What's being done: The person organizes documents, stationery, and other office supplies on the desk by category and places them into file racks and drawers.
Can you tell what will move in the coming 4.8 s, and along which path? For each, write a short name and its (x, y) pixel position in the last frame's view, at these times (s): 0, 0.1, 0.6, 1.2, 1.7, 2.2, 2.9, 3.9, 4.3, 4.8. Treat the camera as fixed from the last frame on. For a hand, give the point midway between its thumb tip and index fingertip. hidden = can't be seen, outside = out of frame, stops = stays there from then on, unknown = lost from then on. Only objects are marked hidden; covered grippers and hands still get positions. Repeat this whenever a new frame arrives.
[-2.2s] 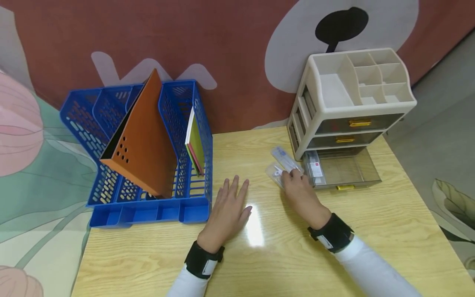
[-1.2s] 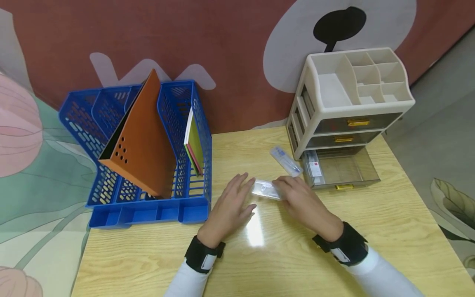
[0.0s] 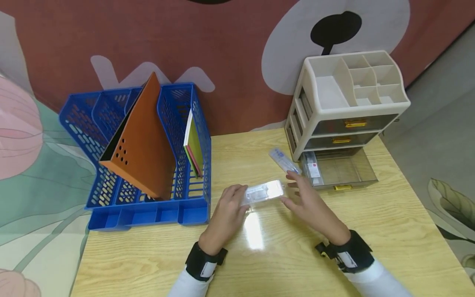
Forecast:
wide clear plastic case: (263, 193) (263, 192) (269, 192) (277, 193) (307, 184) (332, 180) (340, 173) (333, 167) (330, 168) (328, 168)
left hand: (250, 196) (250, 196) (257, 199) (264, 202) (254, 203) (248, 206) (248, 211) unknown
right hand: (285, 187) (287, 185) (277, 189) (290, 185) (318, 177) (343, 170) (348, 164) (338, 155) (335, 154) (333, 159)

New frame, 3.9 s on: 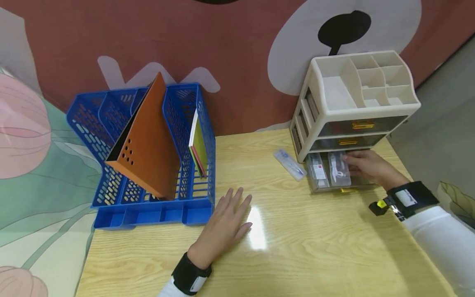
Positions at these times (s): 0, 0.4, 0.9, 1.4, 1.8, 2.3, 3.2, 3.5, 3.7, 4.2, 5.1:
slim clear case with blue label: (290, 164) (290, 164) (290, 164) (290, 164) (290, 164) (290, 164) (286, 160) (286, 160) (287, 160) (284, 162) (272, 182)
right hand: (345, 157) (341, 155) (339, 160) (339, 164) (333, 171) (309, 180) (290, 170) (293, 170) (294, 171) (290, 171) (280, 189)

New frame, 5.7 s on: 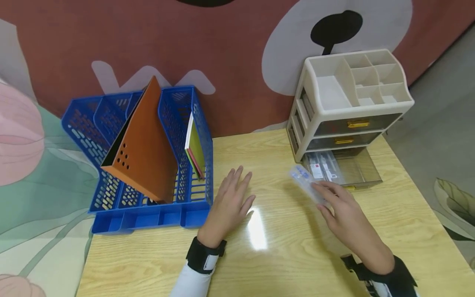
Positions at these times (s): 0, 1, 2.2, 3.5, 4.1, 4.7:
slim clear case with blue label: (308, 184) (354, 170) (346, 164) stops
left hand: (254, 185) (246, 201) (247, 208) (249, 198) stops
right hand: (316, 196) (364, 179) (347, 167) (365, 193) (351, 194) (353, 187)

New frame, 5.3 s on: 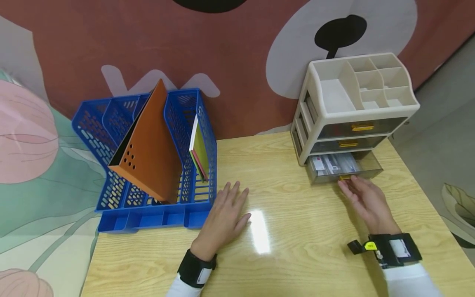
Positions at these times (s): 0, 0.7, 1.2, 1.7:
translucent drawer with yellow handle: (344, 167) (340, 160) (338, 157) (337, 157)
right hand: (355, 178) (347, 164) (346, 160) (344, 158)

